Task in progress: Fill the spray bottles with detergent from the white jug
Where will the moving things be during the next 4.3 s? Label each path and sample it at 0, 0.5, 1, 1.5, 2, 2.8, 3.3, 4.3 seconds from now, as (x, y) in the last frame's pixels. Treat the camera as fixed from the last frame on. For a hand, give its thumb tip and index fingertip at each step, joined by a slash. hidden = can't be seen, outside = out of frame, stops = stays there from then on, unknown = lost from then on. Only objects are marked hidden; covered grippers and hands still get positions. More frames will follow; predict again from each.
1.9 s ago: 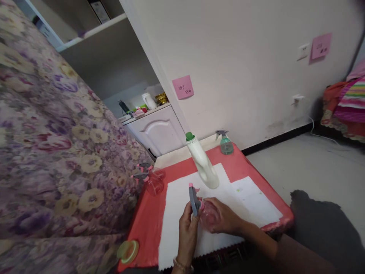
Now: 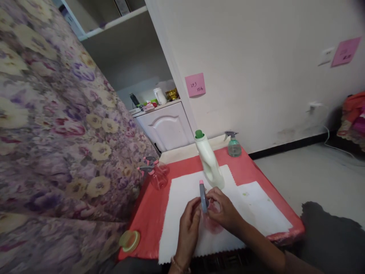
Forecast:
left hand: (201, 208)/(202, 199) (207, 200)/(207, 198) stops
right hand: (210, 211)/(205, 204) (208, 209)/(207, 206) (206, 210)/(208, 206) (206, 208)/(207, 206) stops

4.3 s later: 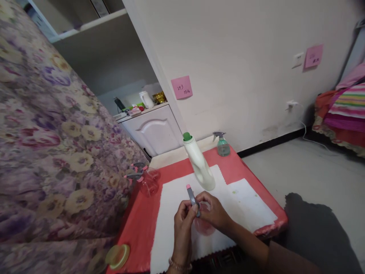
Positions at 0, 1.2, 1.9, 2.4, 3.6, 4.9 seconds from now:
left hand: (195, 205)/(196, 206) (195, 205)/(197, 205) (196, 206)/(197, 205) (196, 206)/(197, 205) (190, 210)/(195, 206) (209, 228)/(197, 203)
right hand: (193, 212)/(196, 205) (194, 212)/(196, 205) (195, 213)/(195, 206) (194, 213)/(196, 205) (202, 231)/(199, 201) (207, 230)/(203, 203)

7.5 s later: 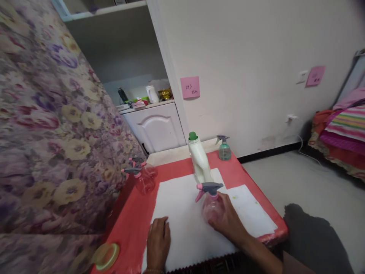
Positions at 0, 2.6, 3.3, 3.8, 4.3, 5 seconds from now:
pink spray bottle: (213, 209) (229, 158) stops
pink spray bottle: (145, 183) (145, 183) (145, 183) (144, 183) (147, 191) (201, 229)
grey and pink spray head: (132, 171) (132, 171) (132, 171) (133, 172) (130, 179) (193, 207)
left hand: (167, 223)/(169, 220) (166, 223)/(167, 219) (149, 201)/(144, 199) (149, 182)/(136, 184) (152, 189)/(142, 187) (207, 239)/(198, 211)
right hand: (212, 214)/(215, 194) (231, 163)/(237, 153) (227, 195)/(222, 197) (221, 212)/(215, 219) (222, 213)/(217, 218) (207, 252)/(201, 210)

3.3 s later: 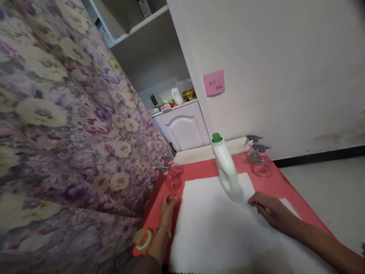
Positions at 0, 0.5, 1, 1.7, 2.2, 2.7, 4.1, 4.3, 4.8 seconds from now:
pink spray bottle: (172, 180) (171, 179) (173, 187) (226, 238) (228, 241) (230, 239) (228, 254) (229, 257) (230, 260)
grey and pink spray head: (163, 170) (162, 169) (159, 176) (215, 214) (217, 218) (216, 218) (205, 216) (206, 217) (204, 220)
left hand: (175, 196)/(171, 193) (175, 178)/(165, 178) (177, 185)/(169, 182) (232, 252)/(222, 219) (223, 231)/(222, 216) (224, 229)/(222, 217) (207, 224)/(209, 212) (207, 226)/(211, 213) (210, 227)/(210, 220)
right hand: (257, 206)/(251, 207) (250, 225)/(242, 231) (252, 226)/(245, 230) (232, 265)/(225, 217) (231, 259)/(225, 220) (231, 259)/(227, 222) outside/(224, 236) outside/(228, 250) outside/(230, 254)

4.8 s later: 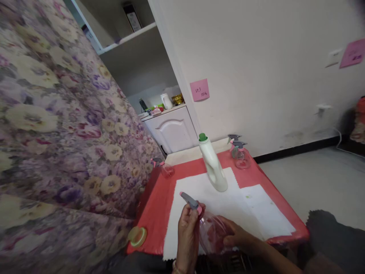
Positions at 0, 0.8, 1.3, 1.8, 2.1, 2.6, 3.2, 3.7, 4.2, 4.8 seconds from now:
grey and pink spray head: (190, 201) (191, 201) (191, 201) (189, 202) (189, 203) (188, 203) (188, 203) (184, 200) (170, 204) (125, 216)
left hand: (197, 209)/(197, 205) (195, 212)/(202, 204) (199, 211)/(199, 206) (198, 209)/(199, 204) (199, 210)/(199, 207) (199, 209)/(196, 208) (199, 210)/(195, 205) (192, 207)/(189, 199) (177, 210)/(176, 200) (140, 216)/(137, 205)
right hand: (227, 248)/(213, 230) (227, 248)/(212, 229) (226, 248)/(210, 223) (225, 251)/(210, 223) (224, 252)/(209, 220) (223, 253)/(209, 220) (224, 252)/(209, 219) (223, 254)/(209, 219) (220, 249)/(210, 215) (218, 240)/(213, 211)

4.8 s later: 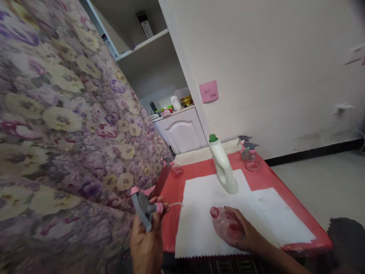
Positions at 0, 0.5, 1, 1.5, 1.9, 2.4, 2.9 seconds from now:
pink spray bottle: (226, 225) (225, 226) (212, 221) (203, 214) stops
grey and pink spray head: (144, 209) (187, 207) (181, 209) stops
white detergent jug: (223, 166) (223, 166) (223, 166) (223, 166) (223, 166) (221, 166) (233, 185)
left hand: (158, 210)/(154, 200) (181, 216)/(186, 211) (173, 216)/(178, 208) (205, 223)/(199, 202) (202, 217)/(199, 203) (204, 224)/(199, 203) (201, 226)/(200, 204)
right hand: (230, 240)/(224, 211) (229, 243)/(226, 210) (212, 232)/(214, 207) (210, 229)/(213, 205) (229, 184)/(234, 175) (216, 172)/(220, 171) (227, 180)/(235, 185)

